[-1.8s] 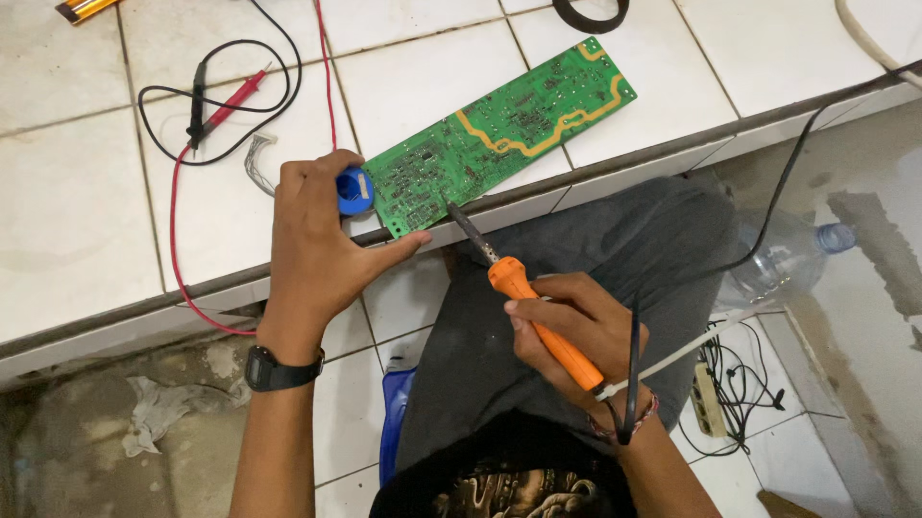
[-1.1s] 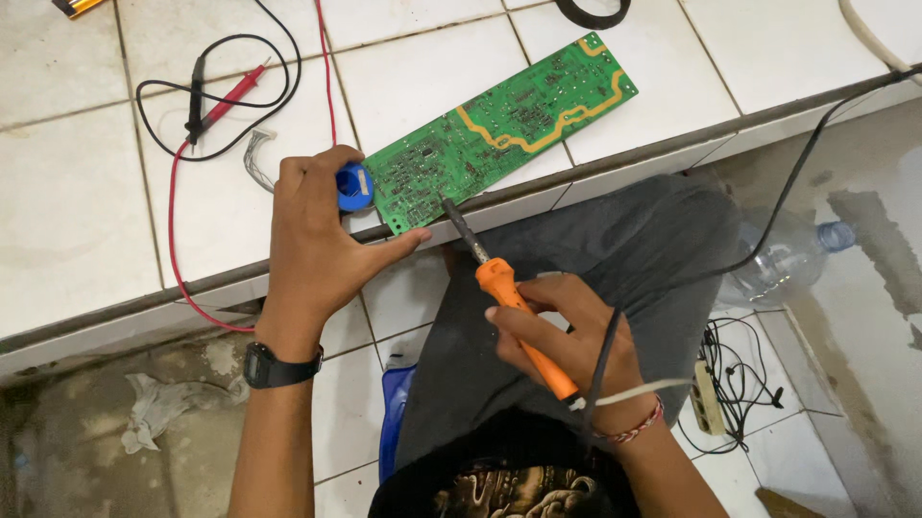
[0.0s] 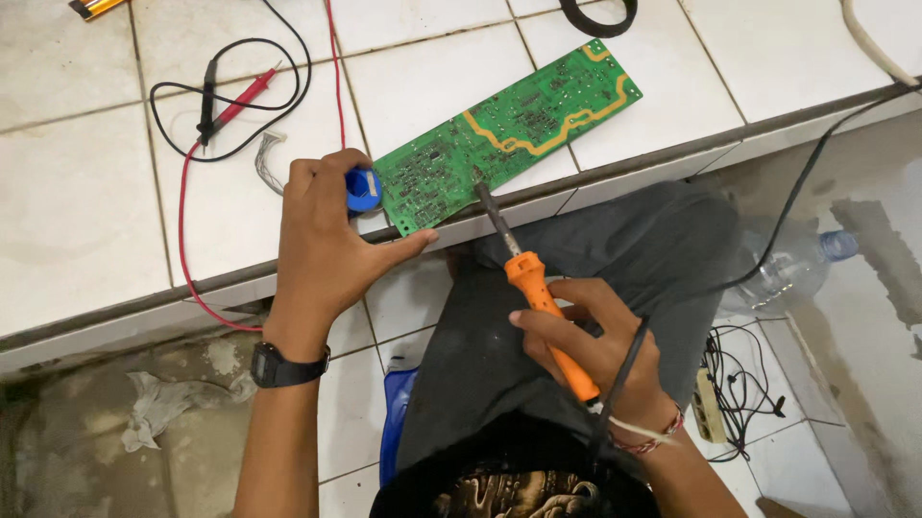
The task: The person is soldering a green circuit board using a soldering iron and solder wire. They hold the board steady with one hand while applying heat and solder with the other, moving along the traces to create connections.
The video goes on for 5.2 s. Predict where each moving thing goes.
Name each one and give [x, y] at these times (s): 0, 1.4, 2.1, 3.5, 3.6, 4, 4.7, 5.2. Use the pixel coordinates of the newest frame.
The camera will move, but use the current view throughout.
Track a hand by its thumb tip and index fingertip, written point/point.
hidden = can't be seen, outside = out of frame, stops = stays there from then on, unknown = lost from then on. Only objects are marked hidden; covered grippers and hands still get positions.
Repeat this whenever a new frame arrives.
orange soldering iron: [529, 278] [513, 289] [511, 283] [522, 278] [535, 272] [543, 274] [559, 283] [516, 292]
right hand: [532, 321]/[515, 316] [524, 328]/[506, 329] [518, 323]/[504, 322] [529, 309]/[519, 307] [543, 306]/[536, 301] [553, 303]/[546, 301] [574, 313]/[579, 295] [523, 322]/[527, 314]

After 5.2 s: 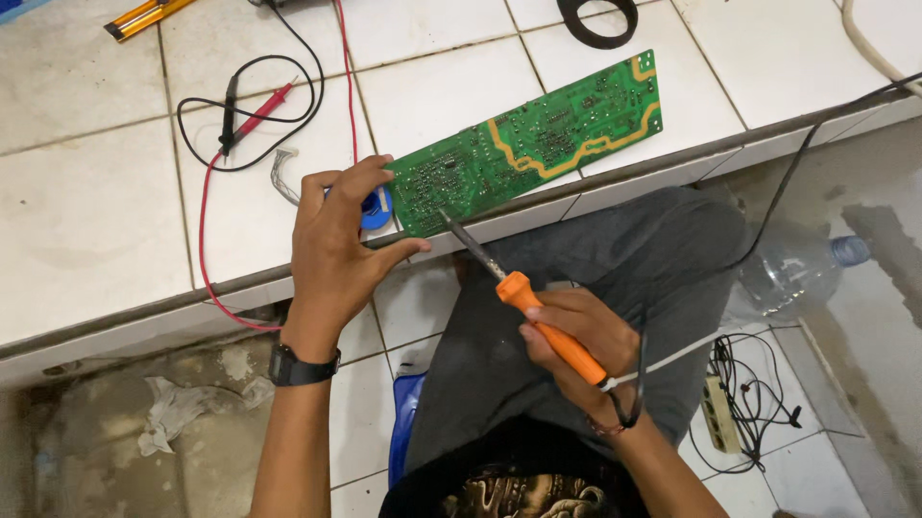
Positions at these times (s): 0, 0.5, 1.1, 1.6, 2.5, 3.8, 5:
orange soldering iron: [519, 294] [506, 289] [503, 289] [496, 293] [502, 288] [504, 288] [511, 281]
right hand: [526, 323]/[530, 315] [510, 321]/[514, 308] [509, 321]/[512, 310] [502, 328]/[499, 319] [511, 319]/[508, 317] [512, 320]/[510, 317] [525, 304]/[524, 298]

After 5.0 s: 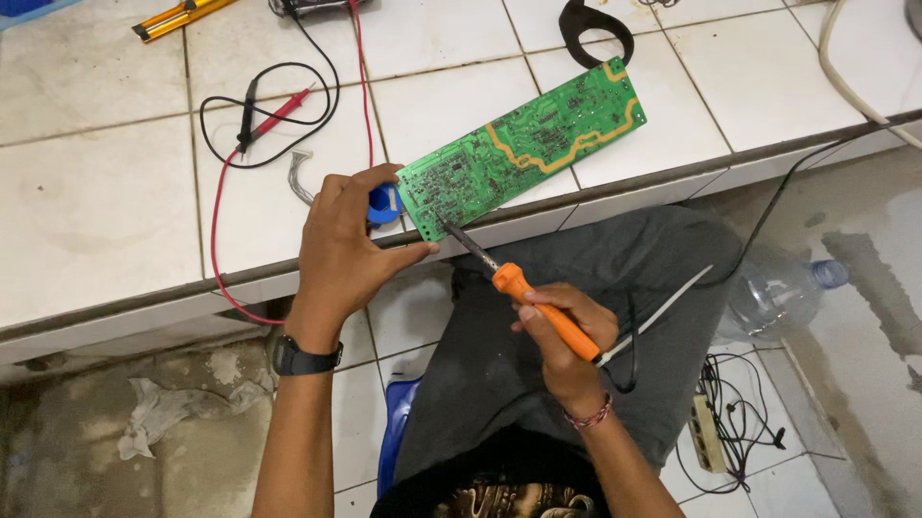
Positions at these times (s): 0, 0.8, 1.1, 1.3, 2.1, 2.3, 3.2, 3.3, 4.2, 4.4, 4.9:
orange soldering iron: [513, 282] [536, 270] [521, 272] [518, 272] [513, 271] [515, 271] [525, 265] [526, 264] [526, 270] [523, 268] [531, 266]
right hand: [525, 305]/[524, 299] [546, 294]/[548, 288] [528, 297]/[528, 293] [521, 305]/[519, 300] [523, 302]/[516, 307] [523, 305]/[517, 309] [531, 297]/[529, 303] [533, 294]/[530, 303] [531, 299]/[528, 302] [528, 299]/[527, 300] [543, 284]/[544, 287]

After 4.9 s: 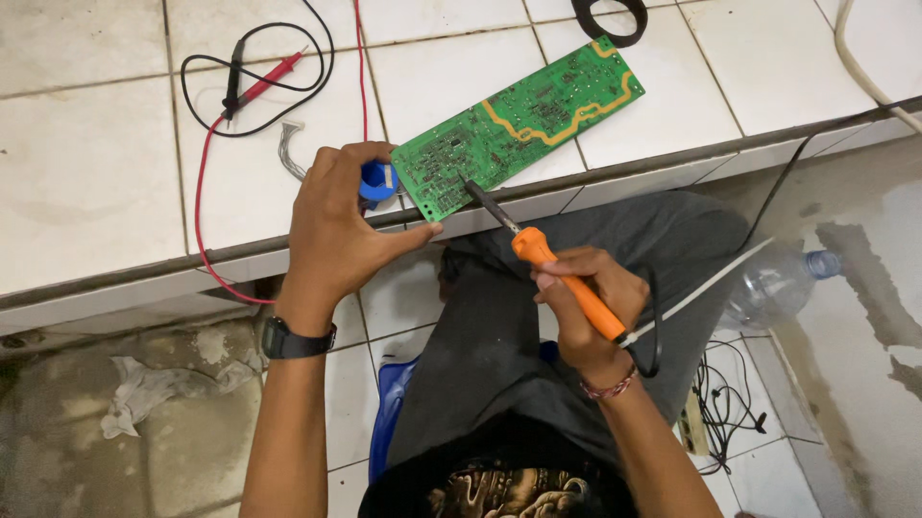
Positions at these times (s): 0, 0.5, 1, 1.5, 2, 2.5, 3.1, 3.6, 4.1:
orange soldering iron: [534, 250] [534, 248] [543, 251] [530, 252] [517, 252] [499, 261] [525, 251] [553, 225] [566, 197]
green circuit board: [516, 129] [517, 130] [514, 127] [512, 127] [510, 127] [498, 122] [499, 123] [503, 122] [505, 119]
left hand: [436, 232]/[394, 160] [434, 232]/[394, 160] [448, 236]/[391, 168] [450, 241]/[390, 168] [453, 238]/[392, 169] [455, 241]/[391, 176] [452, 242]/[391, 174] [451, 242]/[393, 174] [445, 237]/[393, 166]
right hand: [547, 270]/[548, 273] [548, 265]/[551, 267] [553, 279]/[555, 274] [541, 276]/[540, 272] [521, 279]/[523, 287] [501, 294]/[501, 294] [527, 280]/[531, 281] [568, 249]/[579, 245] [593, 206]/[598, 203]

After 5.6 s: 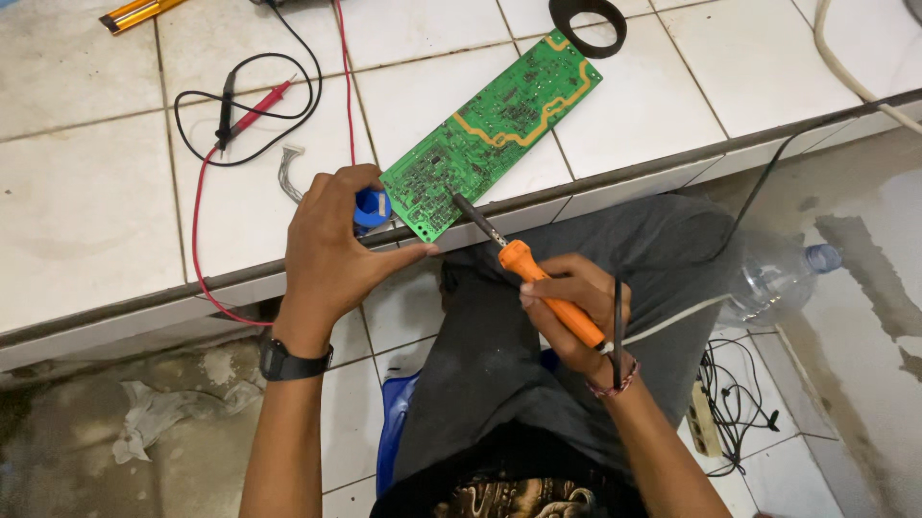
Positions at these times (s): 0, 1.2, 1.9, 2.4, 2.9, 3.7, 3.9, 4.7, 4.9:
blue solder wire spool: [370, 207] [365, 193] [296, 179] [350, 185] [401, 174] [424, 174] [428, 174] [333, 166] [315, 167]
left hand: [437, 252]/[382, 182] [383, 233]/[362, 177] [321, 182]/[270, 147] [379, 202]/[357, 162] [403, 202]/[406, 158] [417, 206]/[422, 159] [418, 207]/[424, 154] [356, 191]/[328, 144] [345, 185]/[318, 152]
right hand: [525, 292]/[528, 292] [531, 286]/[527, 285] [537, 275]/[539, 271] [527, 282]/[532, 282] [532, 279]/[526, 282] [524, 295]/[514, 292] [518, 296]/[514, 292] [511, 301]/[504, 298] [525, 287]/[518, 290]

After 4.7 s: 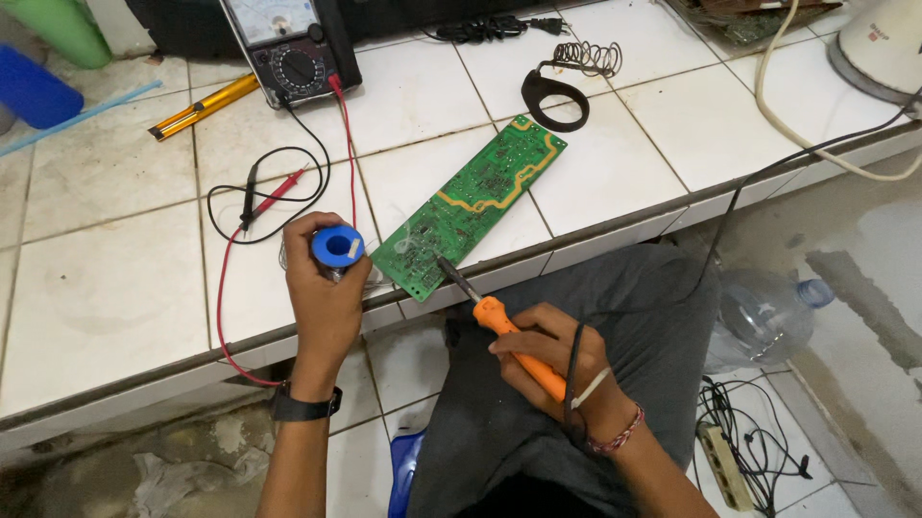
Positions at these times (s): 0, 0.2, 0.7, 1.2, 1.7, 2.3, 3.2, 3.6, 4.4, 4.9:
orange soldering iron: [493, 315] [503, 304] [497, 310] [494, 310] [505, 290] [510, 294] [511, 293] [510, 293] [515, 290] [517, 286]
left hand: [360, 259]/[335, 223] [350, 255]/[326, 229] [349, 250]/[325, 229] [355, 258]/[331, 226] [365, 238]/[355, 217] [442, 307]/[380, 225] [446, 304]/[372, 235] [452, 286]/[383, 232] stops
right hand: [501, 350]/[493, 348] [512, 337]/[506, 339] [509, 341]/[502, 343] [504, 338]/[497, 345] [518, 317]/[518, 324] [520, 320]/[520, 320] [521, 319]/[525, 321] [520, 320]/[521, 326] [524, 316]/[529, 319] [529, 309]/[533, 307]

